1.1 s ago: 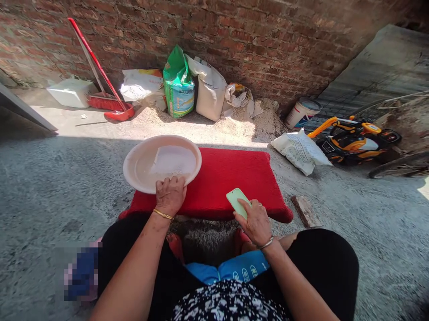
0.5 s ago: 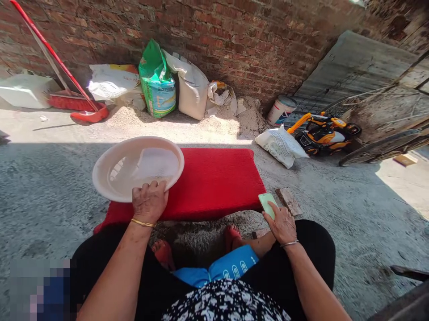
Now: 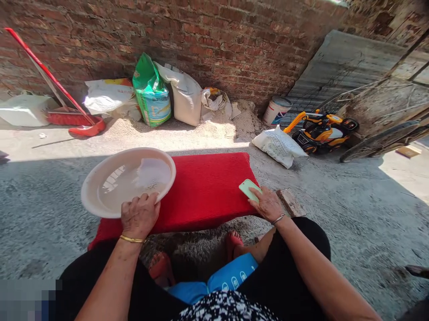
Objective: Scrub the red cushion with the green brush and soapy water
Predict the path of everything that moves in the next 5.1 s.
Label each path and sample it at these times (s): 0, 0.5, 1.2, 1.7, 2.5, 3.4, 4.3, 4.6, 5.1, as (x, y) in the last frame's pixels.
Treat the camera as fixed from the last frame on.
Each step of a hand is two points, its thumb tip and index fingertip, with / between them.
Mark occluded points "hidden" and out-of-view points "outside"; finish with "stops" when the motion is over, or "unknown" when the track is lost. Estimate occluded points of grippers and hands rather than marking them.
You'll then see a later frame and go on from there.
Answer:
light green scrub brush: (251, 190) (239, 186) (257, 185) (232, 186) (166, 219) (199, 196) (241, 176) (241, 170) (261, 172)
left hand: (156, 201)/(155, 198) (157, 200)/(154, 198) (157, 201)/(155, 198) (157, 200)/(156, 198) (145, 211)/(148, 205) (153, 209)/(154, 203) (151, 207)/(153, 200) stops
right hand: (252, 200)/(252, 190) (246, 195)/(241, 184) (260, 194)/(258, 184) (238, 192)/(235, 183) (172, 229)/(168, 218) (208, 204)/(199, 196) (246, 184)/(241, 176) (243, 178)/(243, 170) (257, 177)/(259, 172)

